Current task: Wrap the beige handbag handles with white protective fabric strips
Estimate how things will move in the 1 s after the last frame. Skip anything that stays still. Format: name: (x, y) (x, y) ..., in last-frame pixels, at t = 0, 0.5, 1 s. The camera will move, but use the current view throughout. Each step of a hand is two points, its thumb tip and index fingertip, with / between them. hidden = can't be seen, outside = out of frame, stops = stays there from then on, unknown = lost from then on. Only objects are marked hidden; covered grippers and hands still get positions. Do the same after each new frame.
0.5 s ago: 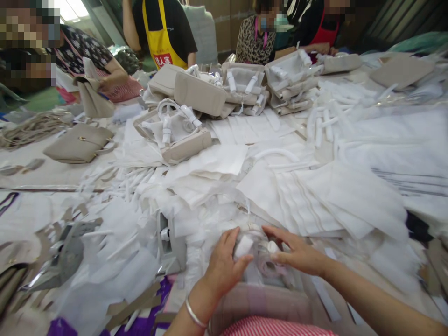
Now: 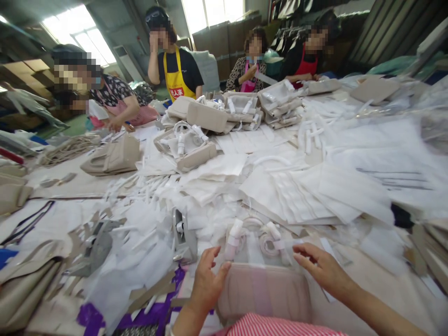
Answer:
left hand: (226, 259)/(221, 245) (232, 241)/(230, 245) (234, 243)/(233, 248)
right hand: (295, 255)/(291, 249) (293, 268)/(291, 258) (288, 264)/(289, 268)

